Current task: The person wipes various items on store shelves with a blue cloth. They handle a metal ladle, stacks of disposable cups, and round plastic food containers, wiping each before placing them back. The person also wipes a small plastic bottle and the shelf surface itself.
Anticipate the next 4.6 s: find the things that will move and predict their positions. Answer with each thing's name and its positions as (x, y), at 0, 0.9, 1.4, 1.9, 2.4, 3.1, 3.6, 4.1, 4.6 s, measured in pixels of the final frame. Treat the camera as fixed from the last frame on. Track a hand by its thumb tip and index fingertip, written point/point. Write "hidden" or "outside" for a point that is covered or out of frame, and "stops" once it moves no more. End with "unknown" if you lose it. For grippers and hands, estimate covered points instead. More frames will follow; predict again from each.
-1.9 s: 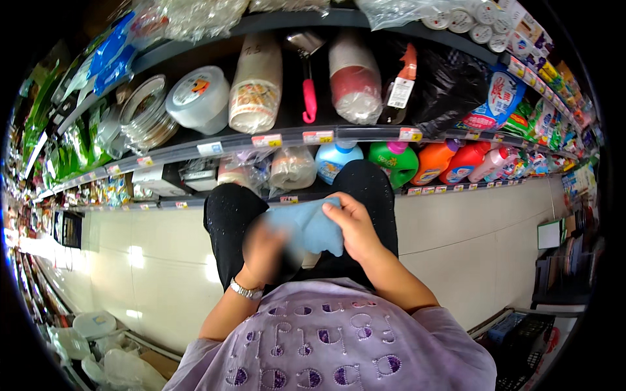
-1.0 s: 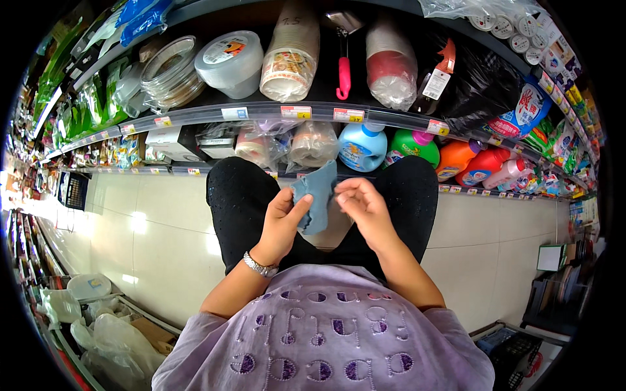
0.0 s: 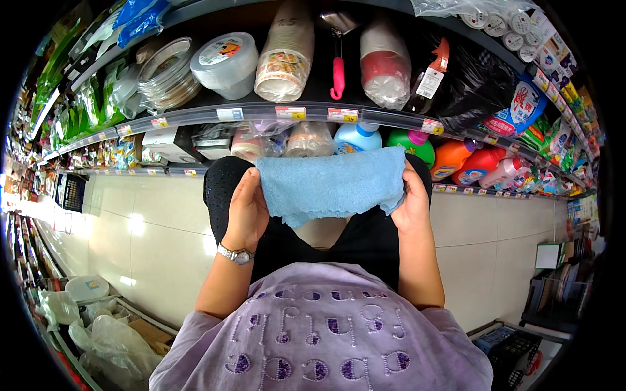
blue cloth: (331, 186) (341, 171) (329, 180) (324, 172) (334, 160) (349, 167) (334, 165) (327, 187) (336, 191)
left hand: (253, 172)/(268, 170) (305, 164)/(307, 160) (293, 148)/(301, 151) (283, 143)/(289, 145) (278, 148)/(298, 143) (274, 168)/(271, 161) (313, 156)/(306, 142) (320, 168)/(314, 149) (333, 184)/(335, 160)
right hand: (402, 170)/(389, 151) (371, 153)/(369, 150) (361, 161)/(360, 163) (360, 167)/(358, 162) (385, 134)/(376, 128) (395, 147)/(392, 141) (352, 158)/(358, 150) (337, 161)/(342, 155) (344, 175)/(341, 162)

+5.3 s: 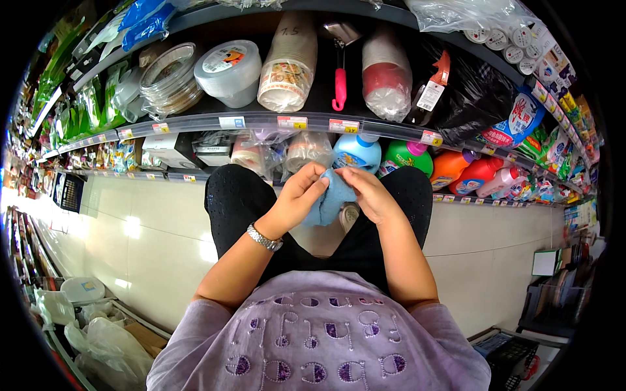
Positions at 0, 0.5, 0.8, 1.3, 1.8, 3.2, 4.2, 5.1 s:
blue cloth: (331, 196) (333, 188) (349, 188) (338, 190) (330, 172) (326, 180) (322, 185) (321, 174)
left hand: (326, 182)/(329, 182) (317, 194)/(316, 181) (303, 200)/(301, 185) (276, 178)/(283, 173) (321, 176)/(327, 168) (308, 177)/(304, 163) (287, 158)/(292, 143) (299, 149)/(321, 141)
right hand: (344, 174)/(334, 175) (349, 171)/(351, 168) (401, 155)/(399, 154) (409, 154)/(407, 153) (334, 180)/(343, 177) (351, 177)/(351, 160) (354, 166)/(350, 161) (365, 150)/(341, 153)

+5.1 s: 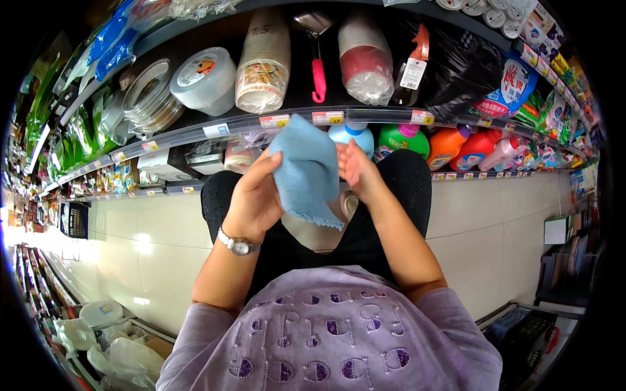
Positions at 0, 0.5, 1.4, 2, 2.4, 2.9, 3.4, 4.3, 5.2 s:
blue cloth: (307, 171) (282, 181) (281, 184) (300, 201) (300, 199) (292, 200) (291, 200) (292, 201) (306, 190)
left hand: (275, 152)/(298, 139) (229, 164)/(246, 152) (203, 178)/(225, 156) (260, 192)/(282, 178) (293, 206)/(281, 185) (287, 202)/(279, 181) (277, 191)/(293, 177) (287, 193)/(298, 179) (283, 180)/(306, 173)
right hand: (352, 139)/(328, 146) (338, 168)/(315, 172) (346, 157)/(330, 158) (341, 167)/(333, 168) (338, 175)/(336, 164) (334, 173)/(335, 166) (320, 185)/(322, 177) (324, 181)/(327, 175) (335, 176)/(338, 169)

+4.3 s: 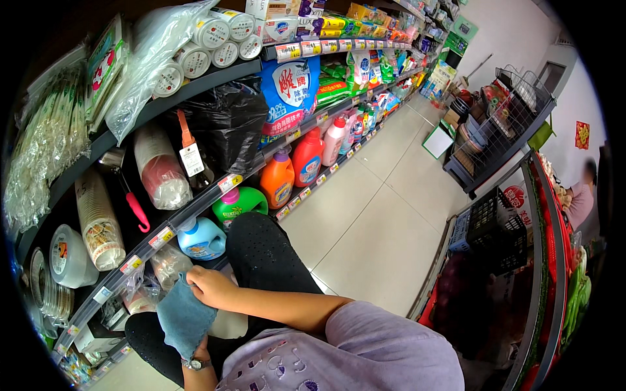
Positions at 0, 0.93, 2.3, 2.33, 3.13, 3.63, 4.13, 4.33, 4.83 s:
blue cloth: (186, 317) (189, 302) (199, 291) (198, 292) (191, 292) (195, 293) (189, 286) stops
left hand: (179, 313)/(179, 296) (170, 305)/(182, 287) (175, 295)/(188, 281) (175, 295)/(188, 281) (178, 287)/(191, 271) (178, 286)/(192, 270) (179, 288)/(191, 270) (179, 287)/(188, 269) (169, 294)/(177, 276)
right hand: (195, 287)/(192, 281) (197, 279)/(198, 271) (211, 269)/(210, 256) (209, 269)/(208, 256) (203, 283)/(196, 272) (205, 281)/(207, 271) (200, 289)/(196, 277) (197, 295)/(191, 284) (199, 286)/(194, 278)

